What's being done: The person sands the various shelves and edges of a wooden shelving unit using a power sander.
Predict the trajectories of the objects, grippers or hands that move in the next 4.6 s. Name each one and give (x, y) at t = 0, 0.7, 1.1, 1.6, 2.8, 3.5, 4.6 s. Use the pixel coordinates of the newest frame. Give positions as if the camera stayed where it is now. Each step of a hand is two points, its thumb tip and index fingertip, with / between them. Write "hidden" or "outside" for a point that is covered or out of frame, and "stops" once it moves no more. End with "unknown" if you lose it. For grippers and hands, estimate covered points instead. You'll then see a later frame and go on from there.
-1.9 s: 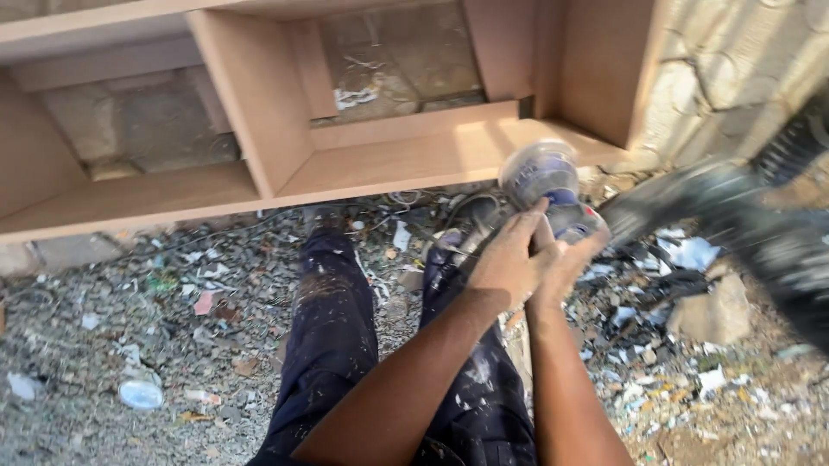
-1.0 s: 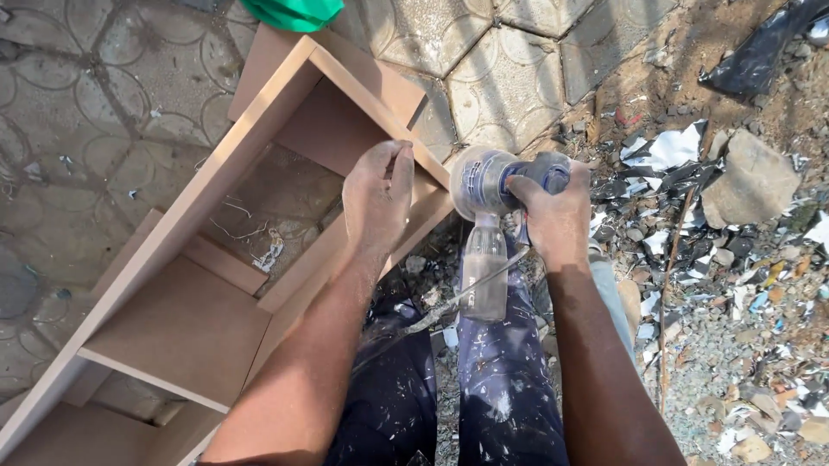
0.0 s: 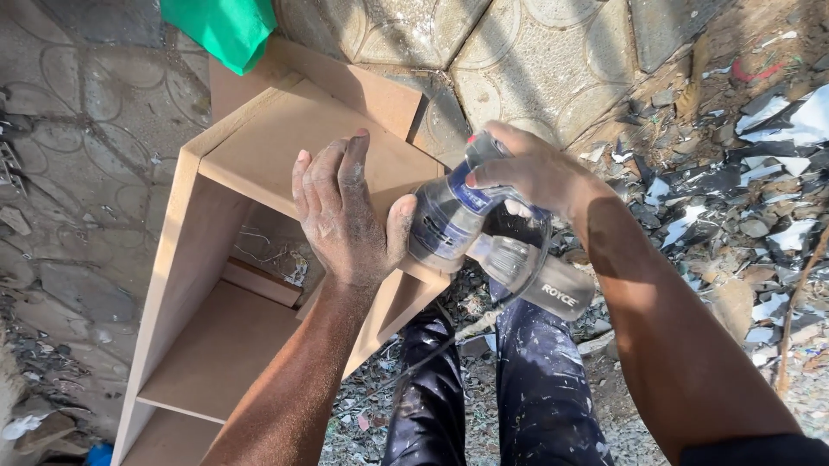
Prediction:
blue orbital power sander: (466, 210) (459, 212) (465, 222) (452, 184) (475, 191) (489, 183) (486, 206)
left hand: (409, 196)/(362, 140) (409, 208)/(370, 136) (409, 205)/(405, 151) (428, 206)/(398, 137) (419, 186)/(417, 183) (411, 198)/(401, 215) (412, 194)/(402, 214)
right hand: (466, 175)/(492, 123) (462, 176)/(472, 163) (483, 184)/(494, 155) (446, 145)/(458, 135) (467, 149)/(488, 148) (475, 137)/(515, 135) (483, 172)/(515, 144)

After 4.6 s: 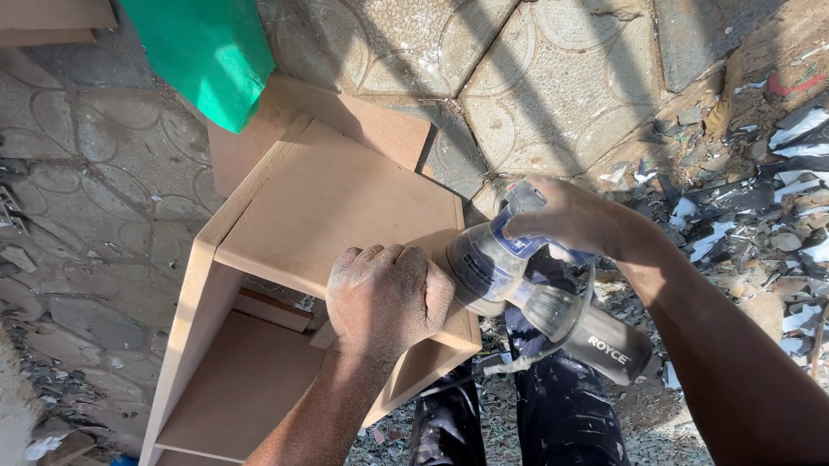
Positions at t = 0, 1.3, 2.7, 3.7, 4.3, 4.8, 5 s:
blue orbital power sander: (503, 259) (444, 172) (358, 228) (331, 174) (363, 127) (362, 95) (332, 130)
left hand: (425, 268)/(415, 286) (426, 267)/(408, 294) (168, 235)/(188, 267) (200, 229)/(215, 236) (194, 220)/(208, 234) (201, 223)/(218, 236) (194, 225)/(204, 227)
right hand: (500, 231)/(531, 186) (455, 152)/(455, 130) (354, 213)/(371, 168) (302, 143)/(342, 127) (351, 86)/(381, 83) (346, 54)/(368, 60) (311, 104)/(348, 92)

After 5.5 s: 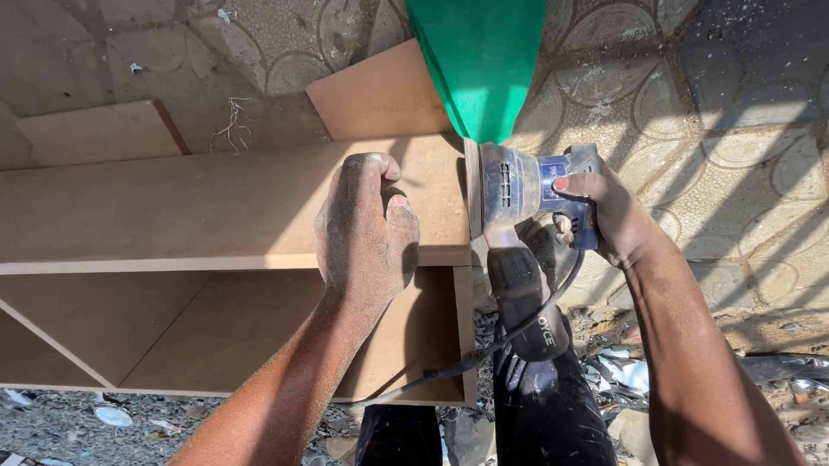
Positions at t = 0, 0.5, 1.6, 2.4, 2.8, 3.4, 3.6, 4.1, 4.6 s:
blue orbital power sander: (521, 192) (538, 276) (456, 112) (401, 166) (365, 183) (112, 109) (178, 117) (235, 144) (51, 221)
green cloth bag: (477, 62) (477, 62) (477, 62) (477, 62) (477, 62) (477, 62) outside outside outside
left hand: (392, 206)/(391, 178) (331, 234)/(341, 196) (159, 178)/(163, 180) (171, 191)/(168, 186) (324, 201)/(288, 82) (112, 101)/(67, 82) (202, 120)/(114, 104) (269, 126)/(181, 123) (44, 245)/(32, 200)
right hand: (555, 184)/(550, 192) (580, 281)/(561, 266) (416, 79)/(436, 74) (373, 141)/(392, 118) (331, 155)/(363, 117) outside (414, 11)/outside outside outside

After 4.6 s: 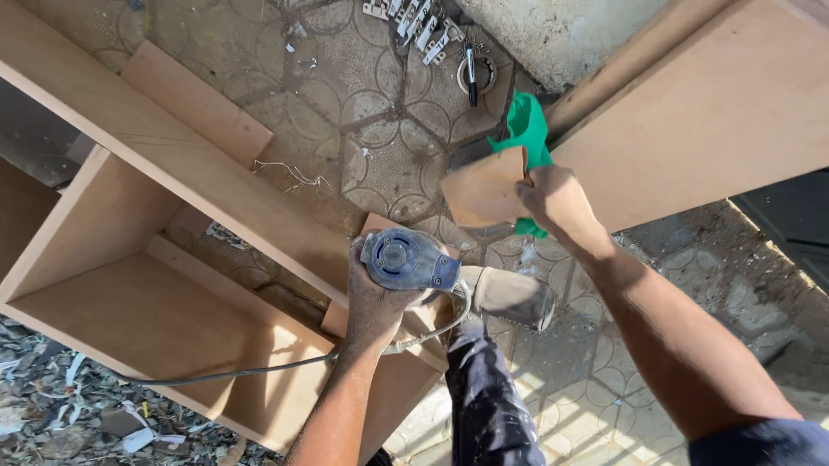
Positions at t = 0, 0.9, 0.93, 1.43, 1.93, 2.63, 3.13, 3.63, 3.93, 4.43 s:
blue orbital power sander: (417, 265) (445, 235) (445, 235) (441, 244) (385, 253) (394, 277) (364, 303) (375, 322) (243, 216) (54, 100)
green cloth bag: (525, 132) (526, 129) (522, 128) (527, 114) stops
brown paper bag: (486, 188) (514, 97) stops
left hand: (434, 281)/(384, 238) (452, 239)/(410, 212) (453, 240)/(410, 213) (438, 246)/(423, 211) (245, 240)/(279, 255) (270, 245)/(303, 244) (258, 359)/(286, 366) (288, 386)/(277, 384) (130, 256)/(147, 259) (29, 199)/(90, 183)
right hand: (518, 190)/(536, 197) (522, 96)/(544, 86) (518, 93)/(542, 73) (451, 266)/(422, 199) (411, 248)/(388, 214) (403, 265)/(392, 237) (358, 283)/(381, 249) (380, 312)/(398, 281) (237, 186)/(271, 169) (42, 59)/(81, 69)

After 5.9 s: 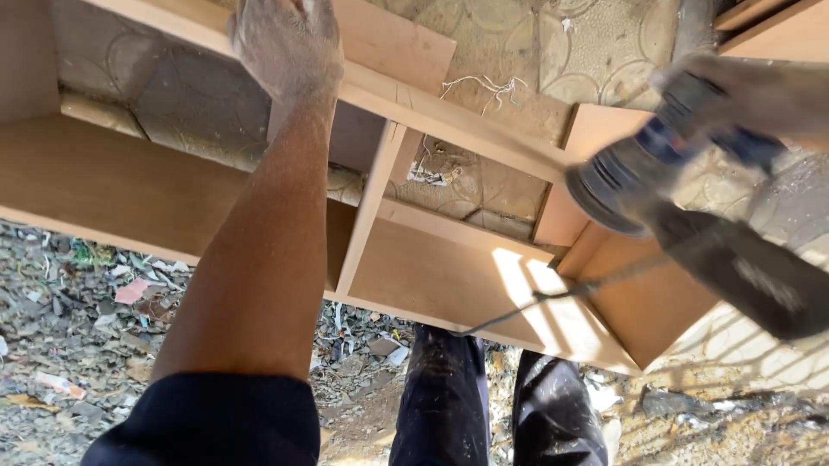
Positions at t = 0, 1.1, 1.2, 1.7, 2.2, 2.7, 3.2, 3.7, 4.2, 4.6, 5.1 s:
blue orbital power sander: (645, 162) (490, 223) (476, 221) (470, 219) (414, 207) (435, 209) (417, 198) (497, 226) (553, 250) (555, 247) (511, 234)
left hand: outside/(309, 12) (526, 273)/(521, 260) (519, 268)/(515, 256) (494, 254)/(490, 246) (449, 246)/(446, 237) (468, 249)/(466, 241) (464, 247)/(463, 240) (431, 241)/(441, 240) (465, 239)/(468, 237) (472, 238)/(476, 238) (456, 236)/(466, 238)
right hand: (675, 151)/(664, 112) (490, 205)/(499, 197) (476, 200)/(484, 191) (468, 200)/(478, 188) (406, 185)/(417, 160) (435, 194)/(445, 171) (413, 180)/(425, 183) (499, 210)/(523, 197) (561, 237)/(589, 228) (558, 236)/(586, 224) (516, 226)/(541, 209)

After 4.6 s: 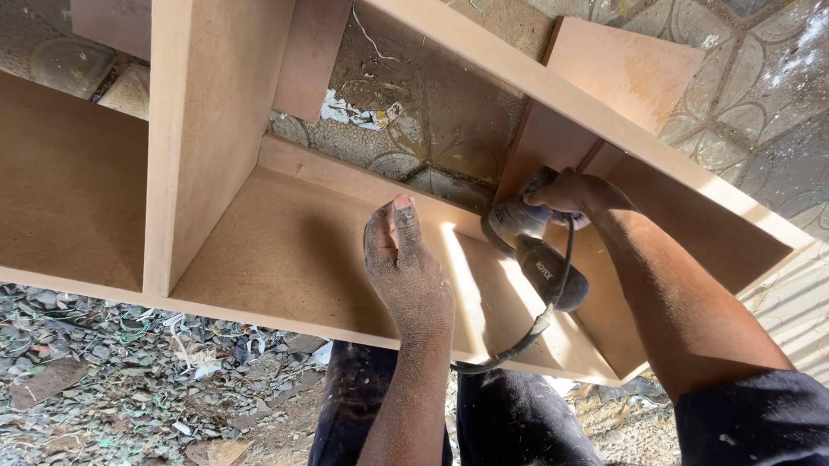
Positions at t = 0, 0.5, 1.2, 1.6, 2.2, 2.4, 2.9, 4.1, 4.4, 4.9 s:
blue orbital power sander: (522, 220) (466, 201) (374, 158) (441, 195) (435, 194) (364, 170) (406, 189) outside outside (130, 460)
left hand: (399, 198)/(409, 201) (371, 194)/(393, 199) (310, 203)/(333, 204) (329, 211)/(352, 212) (343, 220)/(366, 221) (317, 222)/(343, 222) (358, 266)/(379, 262) outside/(229, 403) outside/(90, 448) outside/(15, 455)
right hand: (527, 205)/(562, 190) (473, 189)/(507, 168) (382, 192)/(396, 127) (457, 225)/(459, 168) (437, 217)/(458, 164) (351, 184)/(384, 127) (392, 191)/(427, 147) outside outside outside

